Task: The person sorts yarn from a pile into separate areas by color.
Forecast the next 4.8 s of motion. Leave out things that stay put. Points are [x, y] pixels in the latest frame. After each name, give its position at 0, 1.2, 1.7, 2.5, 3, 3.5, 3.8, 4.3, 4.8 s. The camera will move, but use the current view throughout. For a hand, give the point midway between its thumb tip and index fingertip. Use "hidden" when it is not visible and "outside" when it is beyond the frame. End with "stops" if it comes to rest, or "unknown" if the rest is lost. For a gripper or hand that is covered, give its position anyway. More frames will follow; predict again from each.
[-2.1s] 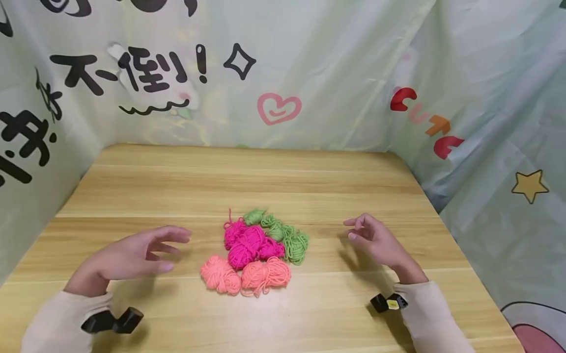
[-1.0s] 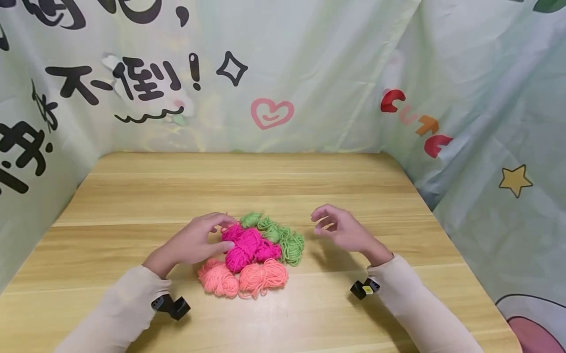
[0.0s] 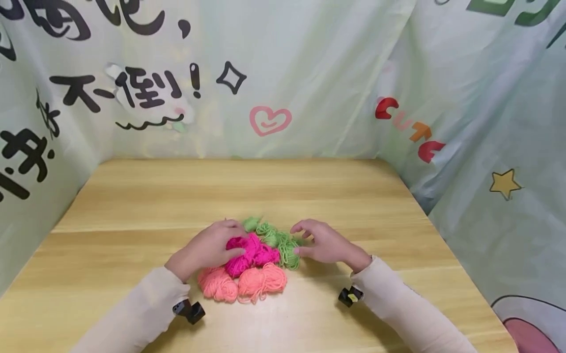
large loose green yarn bundle: [289, 253] [290, 254] [290, 255] [290, 252] [291, 246] [292, 241] [293, 236] [296, 227] [300, 219]
right hand: [297, 242] [287, 256] [288, 258] [289, 255] [291, 249] [293, 242] [295, 237] [299, 228] [303, 221]

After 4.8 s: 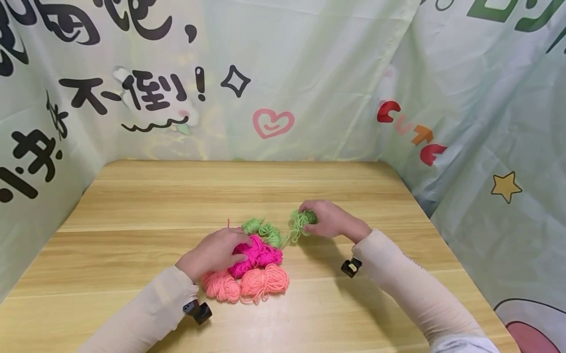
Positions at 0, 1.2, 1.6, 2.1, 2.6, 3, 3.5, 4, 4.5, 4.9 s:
large loose green yarn bundle: [302, 221] [312, 205] [318, 201] [325, 198] [332, 197] [334, 197] [337, 196] [340, 195] stops
medium green yarn bundle: [271, 236] [271, 236] [271, 236] [271, 236] [271, 236] [277, 239] [282, 240] [286, 238] [293, 226] [304, 214]
left hand: [253, 255] [253, 255] [254, 255] [268, 245] [281, 239] [286, 242] [290, 247] [291, 243] [300, 229] [313, 219]
right hand: [305, 222] [316, 204] [322, 200] [329, 197] [336, 195] [339, 195] [344, 194] [348, 192] [350, 189] [351, 188]

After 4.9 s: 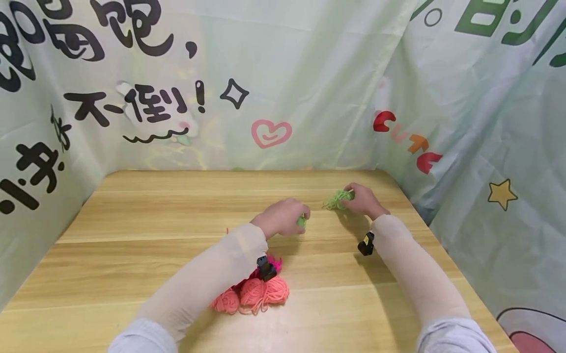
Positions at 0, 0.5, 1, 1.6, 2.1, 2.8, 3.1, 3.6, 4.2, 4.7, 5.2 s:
medium green yarn bundle: [302, 222] [310, 212] [315, 206] [319, 205] [321, 206] [324, 205] [326, 206] [331, 208] [334, 206] [335, 204] [334, 201]
left hand: [311, 227] [322, 215] [327, 210] [328, 208] [329, 209] [331, 208] [332, 208] [339, 210] [337, 209] [339, 211] [344, 211]
right hand: [349, 196] [351, 197] [354, 200] [353, 204] [355, 205] stops

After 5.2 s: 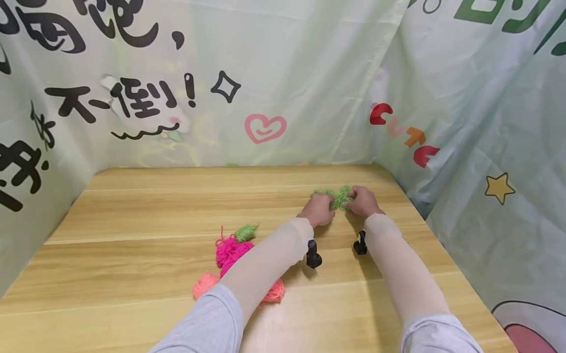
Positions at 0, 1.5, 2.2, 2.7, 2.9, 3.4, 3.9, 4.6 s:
left hand: [340, 207] [304, 189] [268, 207] [241, 254] [240, 271] [242, 283] stops
right hand: [353, 203] [354, 184] [316, 184] [283, 201] [272, 208] [252, 223] [249, 230] [247, 238]

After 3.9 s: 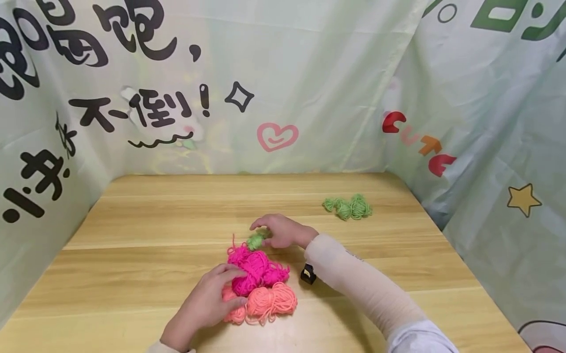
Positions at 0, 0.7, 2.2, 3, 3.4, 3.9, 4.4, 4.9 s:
small green yarn ball: [256, 240] [256, 241] [258, 234] [266, 224] [272, 219] [279, 215] [287, 212] [295, 210]
right hand: [260, 238] [259, 246] [259, 236] [266, 226] [272, 222] [279, 217] [288, 214] [296, 211]

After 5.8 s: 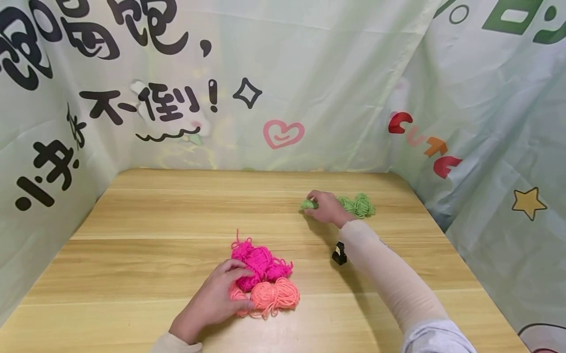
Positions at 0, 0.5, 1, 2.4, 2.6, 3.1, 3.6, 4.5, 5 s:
large loose green yarn bundle: [363, 205] [363, 205] [363, 205] [374, 204] stops
small green yarn ball: [309, 205] [316, 203] [319, 205] [333, 203] [333, 202] [333, 202] [333, 203] [333, 202] [344, 201]
left hand: [259, 292] [258, 292] [259, 292] [258, 292] [258, 292] [259, 291] [259, 291] [256, 282] [247, 273]
right hand: [311, 205] [318, 203] [324, 205] [338, 204] [339, 204] [339, 203] [340, 203] [337, 200] [330, 212]

